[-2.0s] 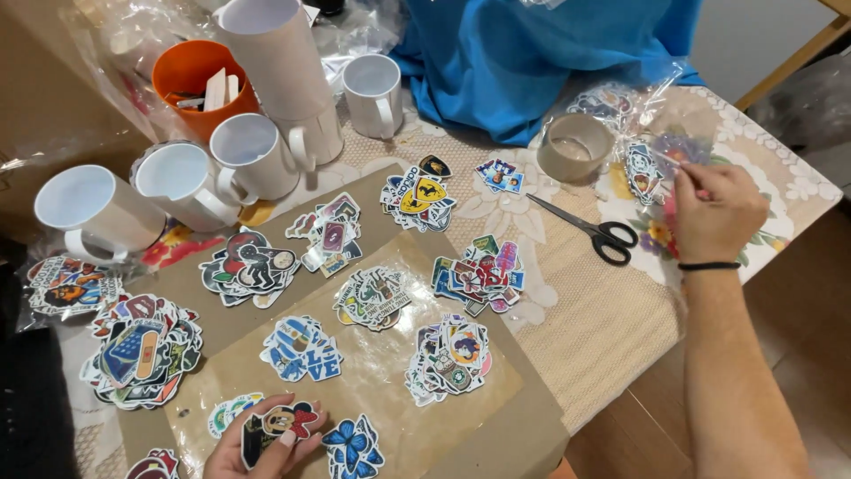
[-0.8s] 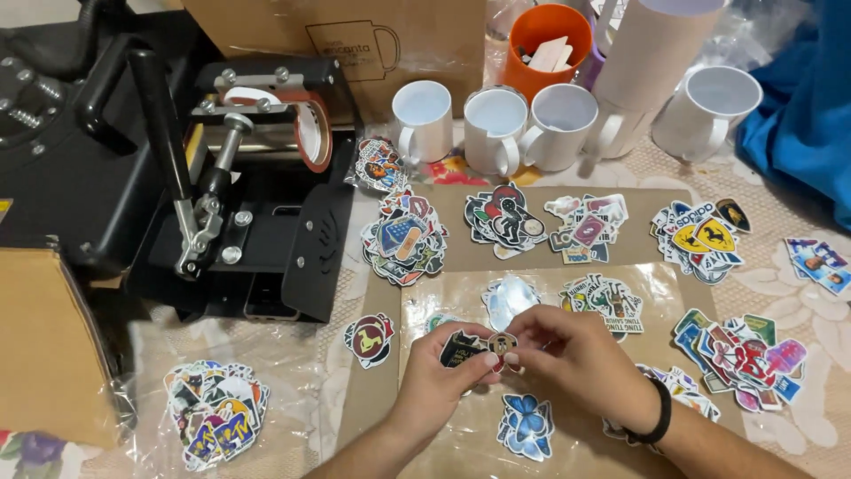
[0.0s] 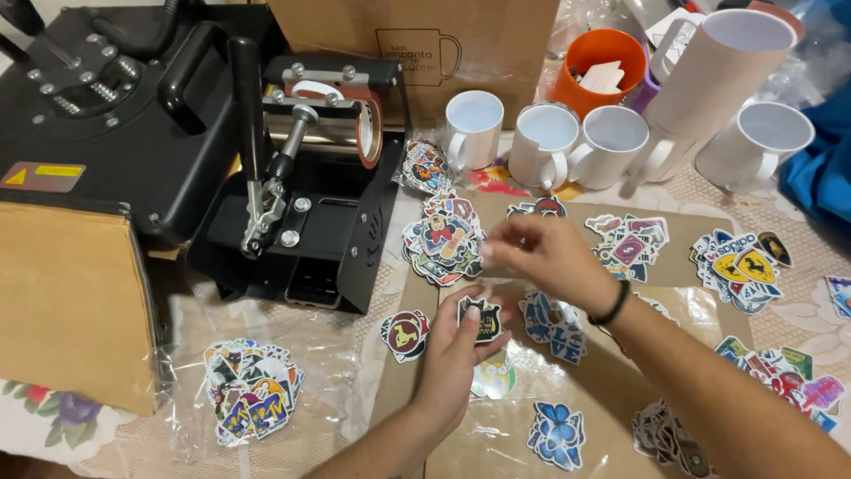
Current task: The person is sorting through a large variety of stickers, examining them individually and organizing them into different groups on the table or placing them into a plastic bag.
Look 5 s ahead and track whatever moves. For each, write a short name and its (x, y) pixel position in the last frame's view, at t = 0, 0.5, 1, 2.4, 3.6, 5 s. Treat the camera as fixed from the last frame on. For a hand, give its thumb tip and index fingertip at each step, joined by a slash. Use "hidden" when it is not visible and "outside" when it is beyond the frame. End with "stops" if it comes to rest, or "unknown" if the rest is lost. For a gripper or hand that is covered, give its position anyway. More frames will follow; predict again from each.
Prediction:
black sticker with gold lettering: (480, 321) (688, 372) (710, 427) hidden hidden hidden
clear plastic bag: (259, 386) (259, 386) (259, 386) (273, 375) (255, 377) (286, 393)
blue and yellow MTV sticker: (269, 411) (269, 411) (269, 411) (269, 411) hidden (290, 426)
left hand: (474, 309)/(484, 288) (507, 336)/(519, 332) (507, 335)/(518, 343) (349, 393)/(333, 368) (285, 401)/(294, 405) (268, 444)/(181, 384)
right hand: (481, 250)/(486, 252) (710, 359)/(701, 342) (726, 419)/(718, 410) (350, 369)/(349, 336) (329, 395)/(327, 391) (256, 419)/(266, 394)

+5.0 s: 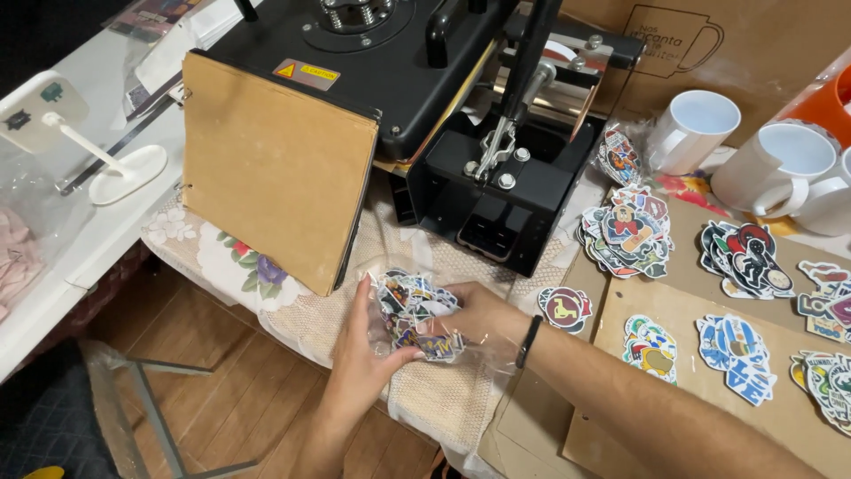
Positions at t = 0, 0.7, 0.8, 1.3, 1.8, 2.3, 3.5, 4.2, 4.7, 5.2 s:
clear plastic bag: (432, 319) (501, 314) (503, 316) (474, 291) (473, 310) (435, 305) (330, 40) (345, 46) stops
bunch of assorted stickers: (416, 314) (560, 327) (574, 329) (567, 326) (541, 339) (589, 333) (629, 335) (591, 318) (506, 315) (535, 322)
blue and yellow MTV sticker: (441, 347) (584, 370) (600, 373) (589, 373) (560, 386) (610, 376) (658, 382) (612, 366) (517, 357) (558, 363)
blue and yellow MTV sticker: hidden (545, 349) (559, 351) (551, 352) (524, 367) (571, 353) (616, 354) (568, 340) (542, 336) (519, 333)
left hand: (423, 354)/(365, 276) (442, 316)/(445, 275) (453, 327)/(451, 277) (388, 344)/(435, 314) (461, 325)/(480, 307) (402, 310)/(428, 292) (379, 75)/(378, 58) (552, 286)/(575, 273) (505, 320)/(499, 295) (548, 339)/(532, 298)
right hand: (420, 328)/(422, 313) (574, 333)/(561, 316) (589, 335)/(566, 309) (573, 336)/(557, 299) (542, 352)/(530, 322) (590, 338)/(570, 321) (637, 339)/(613, 318) (591, 328)/(581, 295) (505, 319)/(509, 309) (553, 396)/(567, 343)

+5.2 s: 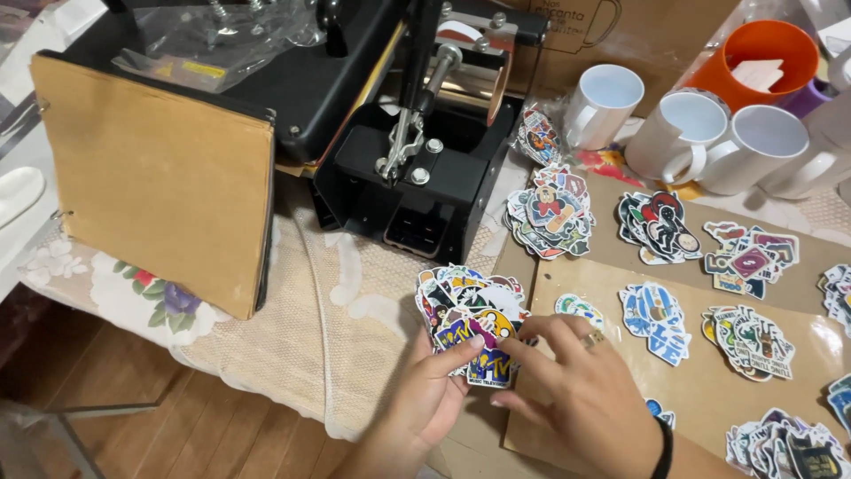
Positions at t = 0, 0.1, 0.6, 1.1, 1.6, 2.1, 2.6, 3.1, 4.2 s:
bunch of assorted stickers: (471, 321) (473, 317) (474, 299) (483, 308) (495, 327) (506, 319) (488, 307) (493, 309) (481, 306)
blue and yellow MTV sticker: (491, 366) (497, 360) (549, 279) (552, 197) (556, 204) hidden hidden hidden hidden
blue and yellow MTV sticker: (453, 335) (460, 333) (460, 315) (466, 320) (496, 347) (556, 203) (551, 201) (551, 201) hidden
magenta and yellow cartoon sticker: (480, 334) (487, 331) (486, 318) (492, 331) (499, 336) (505, 340) (501, 338) (547, 247) (558, 200)
orange cartoon dog sticker: (497, 323) (503, 320) (503, 307) (510, 318) (521, 327) (533, 335) (527, 333) (522, 332) hidden
left hand: (482, 339)/(467, 295) (488, 335)/(471, 297) (487, 321)/(463, 292) (491, 326)/(475, 299) (521, 383)/(505, 308) (513, 364)/(495, 309) (473, 309)/(484, 282) (467, 307)/(473, 283) (479, 313)/(475, 279)
right hand: (490, 398)/(499, 343) (512, 378)/(504, 339) (566, 280)/(554, 266) (534, 242)/(533, 221) (513, 366)/(494, 335) (559, 223)/(558, 211) (514, 346)/(493, 310) (551, 259)/(541, 242) (508, 325)/(491, 319)

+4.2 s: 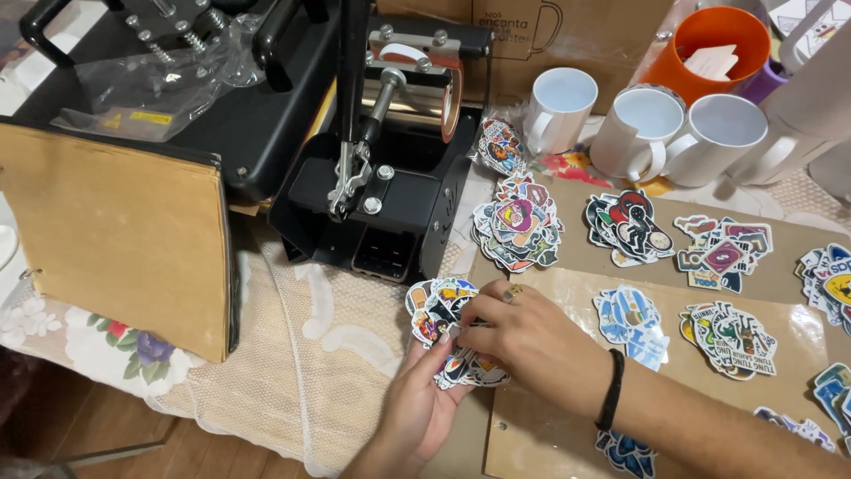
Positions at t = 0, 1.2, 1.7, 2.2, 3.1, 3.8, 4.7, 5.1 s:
bunch of assorted stickers: (452, 330) (460, 331) (454, 330) (466, 334) (459, 334) (473, 335) stops
narrow white and red sticker: (459, 359) (517, 214) (517, 214) hidden hidden hidden hidden hidden
orange cartoon dog sticker: hidden (485, 354) (492, 352) (508, 242) (505, 219) stops
color-bar television sticker: hidden hidden hidden (493, 361) (493, 359) (629, 212) (637, 221) (637, 221)
small gray and white sticker: hidden hidden hidden hidden hidden (481, 357) (463, 338) (529, 196)
purple cartoon group sticker: hidden hidden hidden hidden hidden (436, 327) (447, 342) (452, 349)
left hand: (448, 338)/(445, 301) (449, 343)/(448, 306) (450, 342)/(449, 308) (450, 344)/(454, 312) (460, 356)/(452, 313) (461, 354)/(455, 313) (471, 385)/(461, 318) (468, 375)/(459, 320)
right hand: (477, 349)/(461, 344) (486, 350)/(479, 319) (503, 369)/(484, 343) (518, 241)/(514, 260) (496, 377)/(505, 346) (643, 216)/(656, 214) (494, 368)/(478, 349) (526, 271)/(527, 205)

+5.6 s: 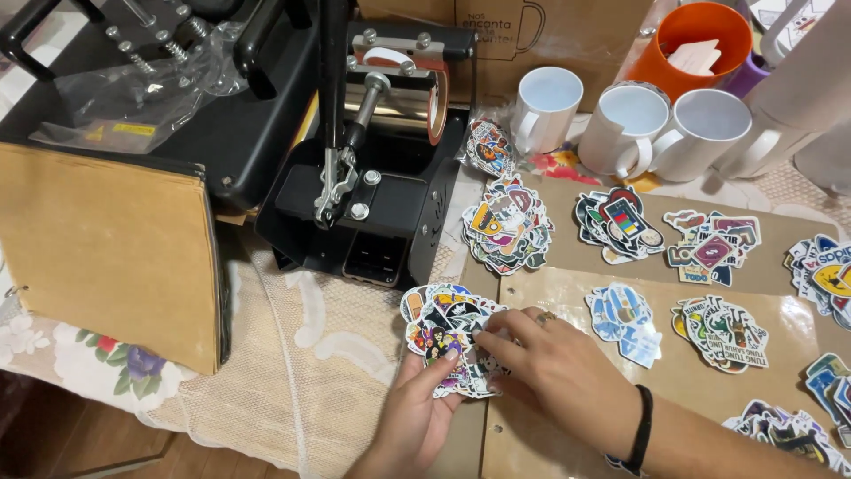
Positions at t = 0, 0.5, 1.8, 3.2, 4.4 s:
bunch of assorted stickers: (455, 338) (459, 340) (466, 351) (457, 343) (460, 338)
white sticker with black drawing: (481, 365) (497, 335) (503, 362) (506, 222) (506, 222)
purple cartoon group sticker: (447, 347) (446, 351) (443, 357) (428, 347) (446, 365)
left hand: (453, 355)/(447, 316) (452, 356)/(447, 320) (466, 351)/(455, 318) (450, 344)/(442, 316) (407, 331)/(454, 315)
right hand: (493, 379)/(480, 342) (493, 323)/(500, 327) (500, 346)/(506, 348) (504, 253)/(505, 246) (459, 402)/(458, 371)

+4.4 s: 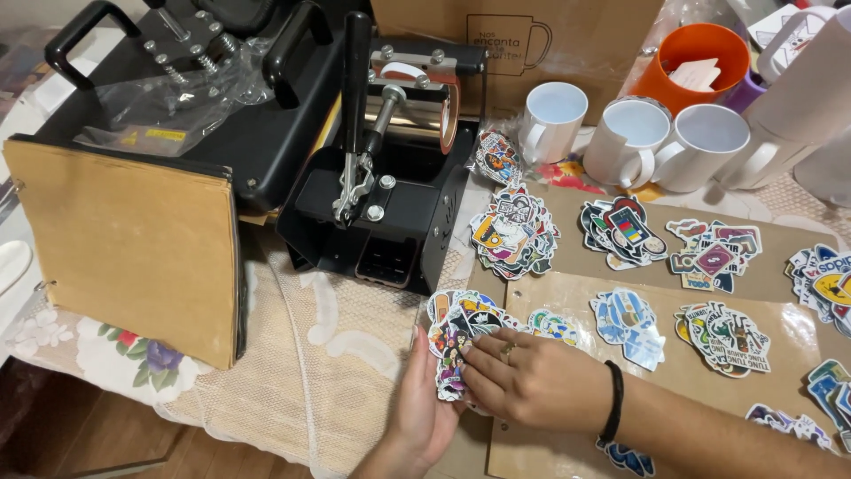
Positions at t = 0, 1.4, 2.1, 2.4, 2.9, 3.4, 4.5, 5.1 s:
bunch of assorted stickers: (468, 338) (477, 350) (468, 350) (429, 369) (373, 355) (378, 351) stops
purple cartoon group sticker: (455, 362) (523, 200) stops
round cream 9¾ sticker: hidden (481, 359) (489, 363) (508, 324) (574, 380) (566, 383) (572, 361) (610, 360)
black sticker with white print: hidden hidden hidden hidden hidden hidden (553, 362) (571, 375)
left hand: (417, 330)/(462, 316) (451, 342)/(453, 313) (449, 345)/(443, 318) (400, 361)/(400, 329) (368, 362)/(365, 343) (534, 398)/(533, 358) (552, 371)/(556, 344) (552, 368)/(561, 356)
right hand: (467, 398)/(466, 369) (517, 218)/(532, 218) (497, 381)/(486, 348) (503, 339)/(504, 327) (584, 382)/(566, 371) (574, 397)/(582, 358) (594, 395)/(586, 374) (639, 376)/(624, 365)

